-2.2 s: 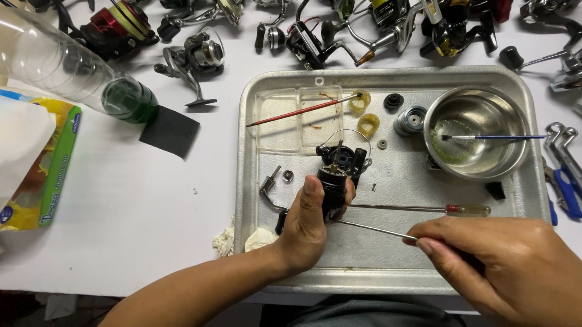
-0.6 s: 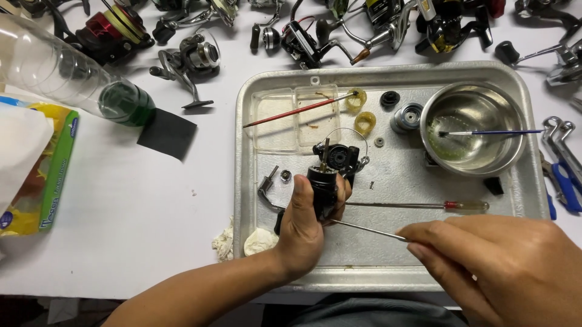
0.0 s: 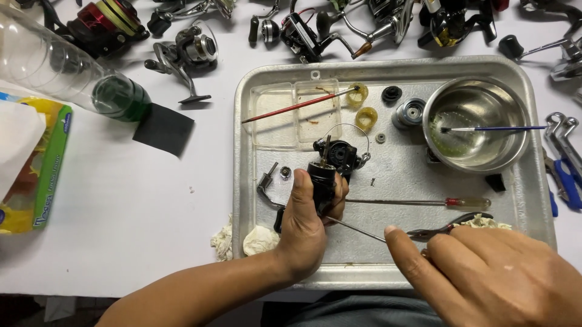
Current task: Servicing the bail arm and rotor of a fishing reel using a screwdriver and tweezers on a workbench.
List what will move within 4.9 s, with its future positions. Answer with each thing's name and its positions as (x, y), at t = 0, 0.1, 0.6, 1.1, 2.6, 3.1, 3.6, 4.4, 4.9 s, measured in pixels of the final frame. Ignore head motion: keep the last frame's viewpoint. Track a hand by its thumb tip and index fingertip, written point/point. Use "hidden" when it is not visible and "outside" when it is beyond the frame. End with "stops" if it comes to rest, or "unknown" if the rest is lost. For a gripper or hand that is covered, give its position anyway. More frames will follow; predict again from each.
black fishing reel body: (323, 187) (324, 187) (322, 186) (334, 190) (338, 209) (332, 205) (334, 205) (331, 207) (327, 206)
long screwdriver with red handle: (391, 244) (389, 246) (431, 221) (452, 186) (429, 243) (400, 260) (398, 260) (390, 260) (386, 260)
left hand: (296, 173)/(333, 203) (299, 171)/(332, 203) (294, 163)/(339, 195) (313, 168)/(357, 204) (334, 188)/(358, 180) (326, 184)/(355, 186) (324, 183)/(354, 185) (310, 188)/(348, 184) (305, 193)/(342, 185)
right hand: (430, 254)/(393, 231) (433, 253)/(389, 229) (451, 237)/(438, 220) (440, 221)/(430, 207) (455, 252)/(422, 242) (415, 264)/(385, 255) (407, 263)/(374, 254) (401, 269)/(369, 250) (410, 266)/(375, 242)

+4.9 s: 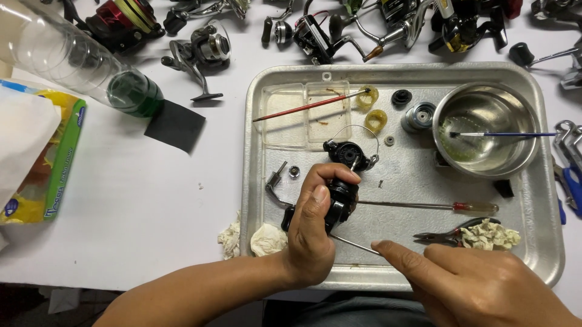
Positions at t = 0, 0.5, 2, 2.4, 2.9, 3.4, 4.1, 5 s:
black fishing reel body: (338, 203) (339, 201) (339, 195) (339, 192) (342, 195) (340, 193) (346, 193) (350, 204)
long screwdriver with red handle: (395, 259) (401, 255) (414, 235) (416, 237) (418, 238) (410, 242) (427, 226) (438, 231)
left hand: (317, 189)/(353, 182) (324, 183)/(355, 181) (326, 175)/(352, 172) (326, 173)/(351, 170) (329, 175)/(354, 175) (329, 173)/(352, 171) (338, 169)/(366, 161) (341, 173)/(369, 191)
right hand: (418, 266)/(384, 240) (409, 255)/(400, 241) (419, 251)/(417, 229) (431, 251)/(418, 233) (434, 252)/(419, 234) (440, 308)/(419, 235) (447, 244)/(434, 227) (458, 241)/(445, 231)

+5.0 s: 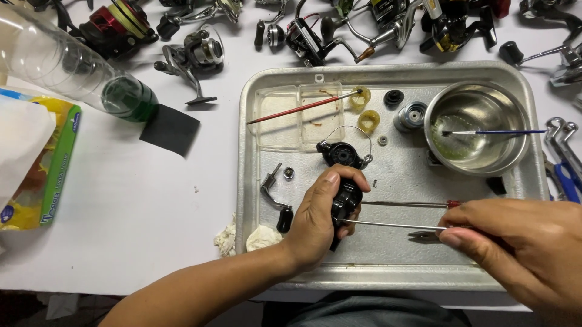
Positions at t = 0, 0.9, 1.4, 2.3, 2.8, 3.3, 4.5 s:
right hand: (451, 238)/(438, 228) (434, 244)/(434, 223) (448, 235)/(437, 221) (436, 237)/(447, 233) (442, 239)/(440, 232) (429, 240)/(448, 218) (443, 237)/(433, 235)

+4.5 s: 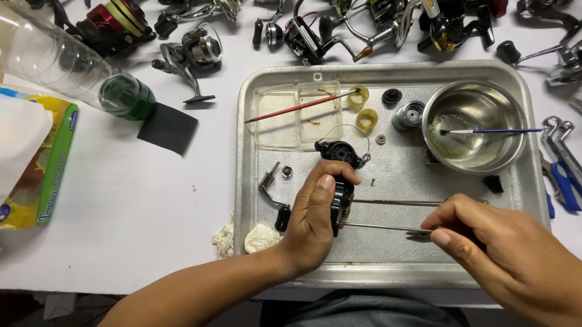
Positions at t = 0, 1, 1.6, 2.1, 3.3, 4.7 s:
right hand: (439, 235)/(429, 234) (434, 240)/(428, 218) (427, 240)/(427, 225) (428, 242)/(426, 220) (421, 240)/(447, 235) (422, 240)/(439, 224)

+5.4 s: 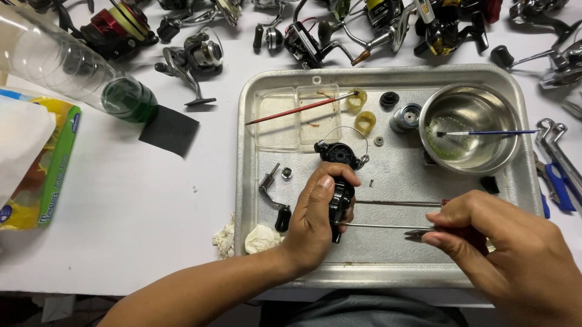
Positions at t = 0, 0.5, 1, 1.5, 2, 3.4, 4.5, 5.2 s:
left hand: (328, 179)/(354, 186) (329, 178)/(353, 185) (329, 178)/(354, 185) (329, 178)/(353, 185) (330, 178)/(354, 185) (331, 179)/(356, 174) stops
right hand: (429, 240)/(435, 224) (428, 241)/(445, 217) (430, 230)/(451, 231) (438, 233)/(430, 226) (445, 223)/(455, 247) (445, 229)/(426, 243) (436, 251)/(437, 222) (422, 216)/(428, 212)

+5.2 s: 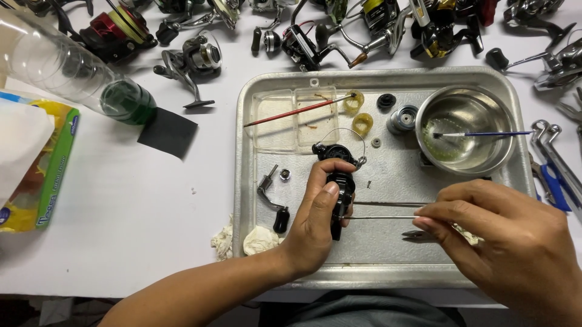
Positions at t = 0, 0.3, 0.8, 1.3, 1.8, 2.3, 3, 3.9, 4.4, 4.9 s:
black fishing reel body: (340, 197) (341, 196) (341, 188) (344, 191) (347, 194) (345, 185) (309, 171) (323, 188) (319, 190) (320, 196)
long screwdriver with red handle: (416, 217) (416, 218) (397, 185) (381, 180) (375, 182) (378, 176) (413, 159) (466, 154) (422, 209) (415, 221)
small silver screw: hidden hidden hidden hidden (364, 212) (364, 212) (400, 177) (384, 180) stops
left hand: (332, 185)/(352, 174) (332, 184)/(352, 172) (341, 190)/(347, 163) (354, 205)/(346, 163) (353, 209)/(347, 170) (354, 202)/(341, 157) (312, 173)/(307, 144) (305, 166)/(317, 156) (310, 172)/(328, 165) (311, 177)/(331, 172)
right hand: (418, 216)/(424, 213) (411, 218)/(423, 215) (381, 212)/(379, 221) (362, 210)/(361, 217) (362, 214)/(362, 224) (359, 213)/(361, 214) (399, 181)/(397, 180) (472, 184)/(470, 151) (457, 223)/(431, 209) (430, 234)/(419, 218)

